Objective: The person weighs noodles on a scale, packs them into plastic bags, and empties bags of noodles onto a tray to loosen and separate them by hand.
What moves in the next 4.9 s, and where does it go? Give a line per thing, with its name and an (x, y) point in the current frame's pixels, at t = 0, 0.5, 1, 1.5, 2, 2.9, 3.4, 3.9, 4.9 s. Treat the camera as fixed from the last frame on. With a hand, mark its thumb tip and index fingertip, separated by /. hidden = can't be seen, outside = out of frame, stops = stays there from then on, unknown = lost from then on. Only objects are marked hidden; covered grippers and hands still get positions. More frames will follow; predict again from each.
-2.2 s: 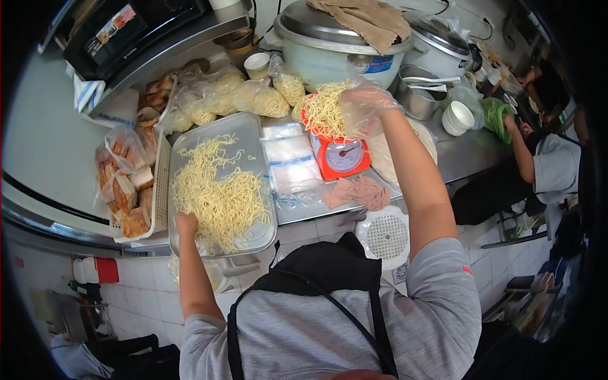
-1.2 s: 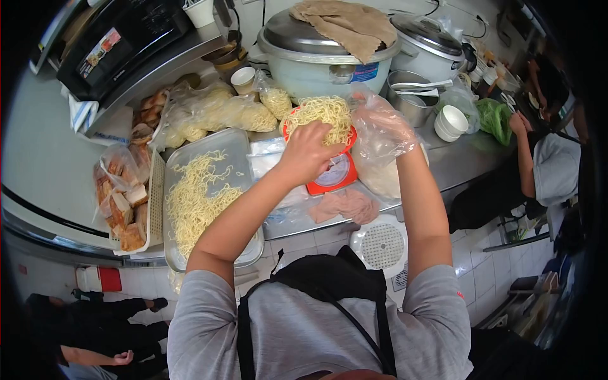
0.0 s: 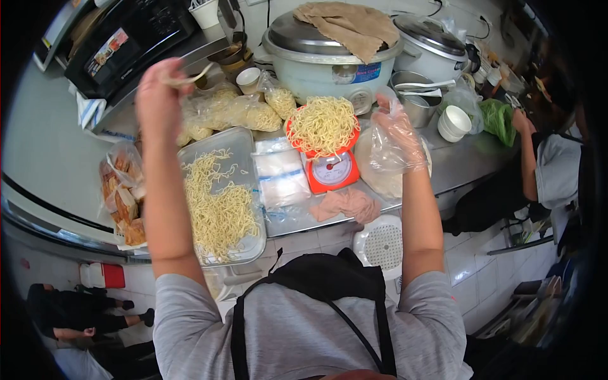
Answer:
portion of yellow noodles: (323, 125) (323, 125) (343, 122) (331, 126) (333, 127) (313, 127) (305, 119) (285, 114) (186, 190)
clear plastic bag: (393, 139) (393, 146) (340, 146) (330, 133) (334, 141) (316, 125) (306, 117) (289, 116) (183, 183)
few noodle strands: (190, 78) (195, 182) hidden hidden hidden hidden hidden hidden hidden
left hand: (165, 62)/(177, 61) (195, 188)/(191, 178) (315, 101)/(320, 107) (313, 119)/(308, 119) (331, 139)/(330, 130) (301, 120)/(296, 118) (292, 134)/(289, 135) (289, 142)/(289, 140) (168, 170)/(169, 172)
right hand: (376, 116)/(380, 97) (369, 131)/(385, 95) (314, 160)/(334, 105) (315, 129)/(319, 121) (319, 134)/(323, 128) (320, 138)/(318, 123) (319, 133)/(331, 95) (294, 120)/(289, 128) (169, 165)/(186, 144)

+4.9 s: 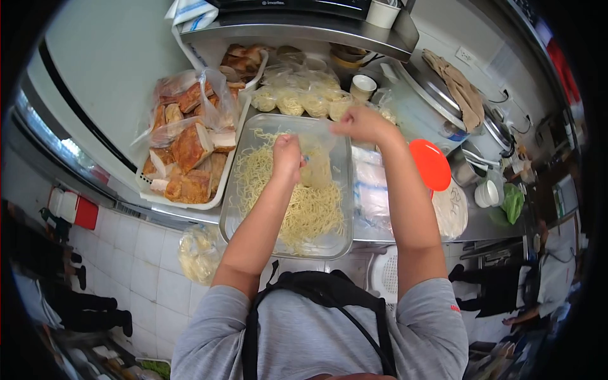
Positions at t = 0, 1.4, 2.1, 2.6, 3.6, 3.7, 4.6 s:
portion of yellow noodles: (314, 167) (317, 65) (312, 75) stops
clear plastic bag: (314, 158) (316, 62) (312, 74) stops
pink cloth: (410, 229) (410, 229) (410, 229) (407, 229) (426, 232) stops
left hand: (296, 135)/(297, 137) (246, 189)/(247, 188) (263, 172)/(264, 169) (372, 213)/(368, 199) (379, 205)/(377, 203) (376, 204)/(375, 203) (386, 196)/(384, 194)
right hand: (332, 134)/(346, 123) (318, 44)/(320, 39) (401, 126)/(393, 111) (413, 229)/(415, 226) (386, 213)/(385, 212) (388, 216)/(386, 214) (397, 199)/(398, 192)

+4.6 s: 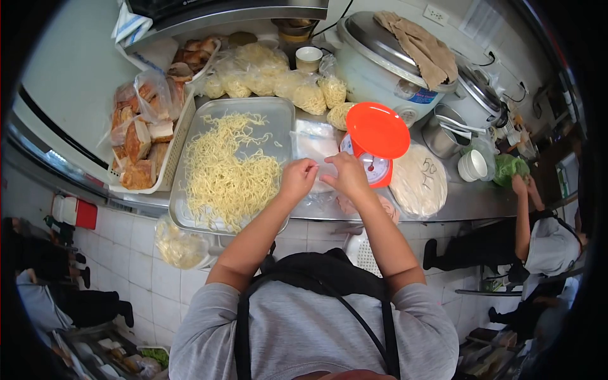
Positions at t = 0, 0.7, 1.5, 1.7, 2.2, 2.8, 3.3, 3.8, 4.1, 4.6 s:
clear plastic bag: (319, 174) (319, 171) (309, 168) (224, 156) (273, 171) (304, 200) (298, 194) (271, 184) (278, 181) (293, 179)
left hand: (316, 168)/(314, 165) (315, 160)/(315, 163) (296, 153)/(298, 155) (200, 115)/(206, 115) (277, 134)/(279, 140) (319, 178)/(314, 175) (300, 167)/(297, 167) (275, 156)/(271, 159) (280, 160)/(276, 162) (284, 164)/(279, 164)
right hand: (329, 170)/(330, 162) (328, 167)/(326, 162) (310, 179)/(311, 175) (313, 176)/(315, 167) (343, 195)/(353, 179) (326, 175)/(327, 183) (322, 180)/(333, 185) (288, 174)/(291, 174) (292, 166)/(290, 169) (321, 158)/(323, 159)

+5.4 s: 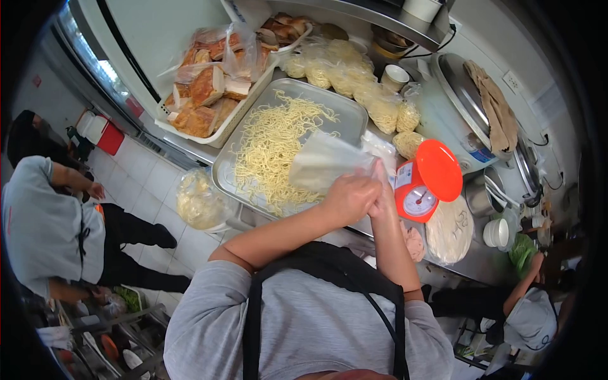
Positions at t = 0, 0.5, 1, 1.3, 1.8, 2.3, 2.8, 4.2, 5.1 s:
portion of yellow noodles: hidden hidden (285, 163) (280, 155) (309, 105) (337, 33) (472, 64) (442, 169) (442, 170)
clear plastic bag: (331, 163) (292, 155) (308, 188) (290, 179) (343, 136) (385, 71) (509, 104) (479, 197) (421, 252)
left hand: (375, 195)/(374, 191) (325, 200)/(324, 195) (262, 159)/(258, 145) (270, 166)/(267, 164) (255, 130)/(249, 110) (311, 127)/(313, 119) (268, 149)/(266, 141) (380, 142)/(378, 140) (391, 152)/(386, 150)
right hand: (383, 159)/(365, 157) (313, 140)/(302, 138) (290, 188)/(305, 166) (280, 165)/(285, 152) (312, 99)/(318, 84) (344, 5)/(335, 2) (502, 52)/(486, 38) (467, 177)/(472, 157) (415, 239)/(418, 232)

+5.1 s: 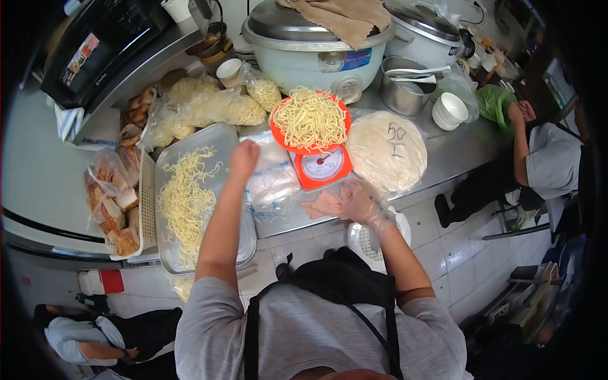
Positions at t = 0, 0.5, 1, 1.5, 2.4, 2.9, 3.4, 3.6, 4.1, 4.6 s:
portion of yellow noodles: (310, 119) (310, 119) (310, 119) (309, 122) (310, 115) (308, 135) (300, 136) (302, 135) (317, 112) (314, 121)
clear plastic bag: (363, 204) (372, 200) (365, 159) (331, 128) (334, 130) (317, 123) (316, 118) (312, 118) (313, 110) (312, 116)
left hand: (256, 146)/(253, 147) (186, 200)/(181, 193) (275, 85)/(276, 79) (299, 95)/(306, 105) (337, 141)/(336, 129) (295, 113)/(287, 111) (296, 96)/(293, 94) (300, 99)/(291, 96) (284, 117)/(278, 115) (294, 142)/(284, 149)
right hand: (344, 200)/(346, 188) (352, 196)/(359, 167) (342, 162)/(349, 116) (315, 118)/(316, 102) (309, 124)/(311, 120) (299, 128)/(304, 127) (302, 117)/(304, 116) (307, 124)/(307, 121) (323, 107)/(330, 93) (306, 100)/(326, 76)

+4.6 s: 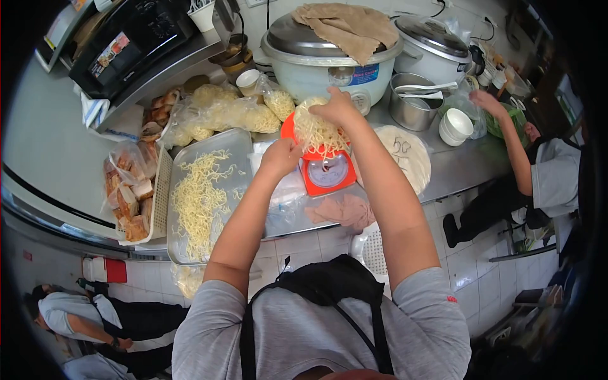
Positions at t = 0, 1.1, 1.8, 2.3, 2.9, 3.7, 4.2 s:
portion of yellow noodles: (319, 130) (324, 127) (308, 119) (197, 174) (181, 212) (192, 97) (198, 105)
clear plastic bag: (318, 125) (322, 122) (308, 118) (201, 173) (179, 201) (192, 96) (198, 103)
left hand: (300, 148)/(291, 154) (298, 129)/(292, 129) (311, 131)/(313, 129) (210, 184)/(213, 184) (160, 189)/(161, 190) (156, 218)/(157, 216) (153, 222)/(154, 220)
right hand: (313, 111)/(333, 89) (353, 97)/(360, 92) (312, 144)/(311, 141) (203, 160)/(203, 162) (176, 201)/(168, 160) (186, 86)/(192, 83) (179, 104)/(193, 92)

